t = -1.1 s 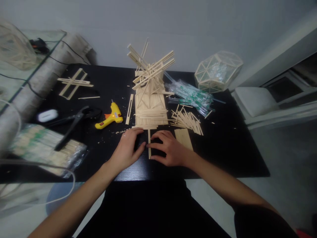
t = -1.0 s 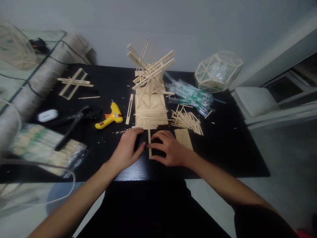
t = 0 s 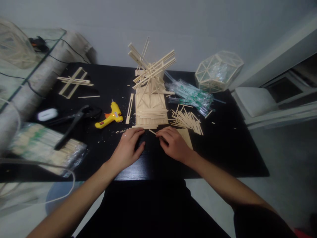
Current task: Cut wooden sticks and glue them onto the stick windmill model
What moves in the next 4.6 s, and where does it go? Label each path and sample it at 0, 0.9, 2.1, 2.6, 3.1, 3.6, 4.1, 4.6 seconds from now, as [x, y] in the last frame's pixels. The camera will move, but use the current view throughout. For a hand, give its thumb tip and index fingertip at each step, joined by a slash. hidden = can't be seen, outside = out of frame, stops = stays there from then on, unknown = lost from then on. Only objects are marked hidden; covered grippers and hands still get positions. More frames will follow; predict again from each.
small bunch of wooden sticks: [157, 136] [158, 136] [154, 139] [155, 139] [152, 139] [149, 133] [146, 131] [146, 132]
left hand: [144, 142]/[147, 132] [145, 142]/[149, 132] [143, 140]/[144, 140] [135, 137]/[136, 142] [145, 143]/[145, 137] [139, 135]/[138, 133] [133, 132]/[133, 128] [133, 132]/[133, 128]
right hand: [162, 138]/[155, 138] [161, 137]/[157, 137] [159, 140]/[155, 139] [158, 140]/[155, 139] [158, 140]/[154, 141] [161, 134]/[158, 134] [161, 134]/[156, 132] [160, 134]/[155, 131]

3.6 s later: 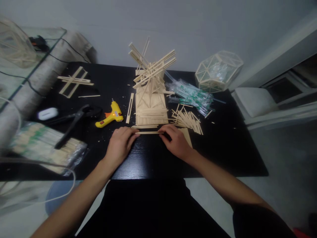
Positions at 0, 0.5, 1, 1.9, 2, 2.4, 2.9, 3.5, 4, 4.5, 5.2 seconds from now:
left hand: [139, 135]/[138, 133] [133, 131]/[133, 128] [134, 131]/[133, 128] [136, 133]/[136, 127] [136, 133]/[136, 127] [136, 133]/[135, 128] [135, 133]/[136, 130] [137, 135]/[137, 131] stops

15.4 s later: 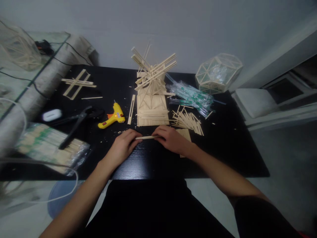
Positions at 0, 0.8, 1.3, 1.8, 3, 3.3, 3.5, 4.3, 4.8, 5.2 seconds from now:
right hand: [155, 137]/[152, 138] [154, 137]/[152, 138] [155, 137]/[152, 137] [156, 136]/[152, 137] [158, 136]/[154, 137] [157, 136]/[154, 137] [158, 136]/[154, 137] [158, 137]/[154, 137] [155, 138]/[152, 129] [154, 131]/[152, 129]

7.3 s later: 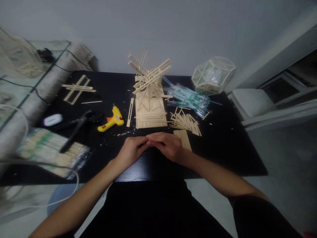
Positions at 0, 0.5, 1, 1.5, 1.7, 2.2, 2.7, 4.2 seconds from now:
small bunch of wooden sticks: hidden hidden [155, 135] [153, 138] [153, 139] [149, 137] [130, 123] [133, 117]
left hand: [152, 143]/[151, 147] [152, 143]/[150, 147] [155, 145]/[155, 142] [155, 146]/[155, 147] [155, 147]/[155, 148] [151, 144]/[150, 145] [135, 128]/[130, 131] [134, 126]/[133, 123]
right hand: [150, 144]/[147, 140] [149, 144]/[147, 142] [153, 131]/[158, 124] [152, 132]/[154, 123] [152, 133]/[154, 124] [155, 128]/[155, 123] [161, 126]/[156, 124] [161, 125]/[157, 126]

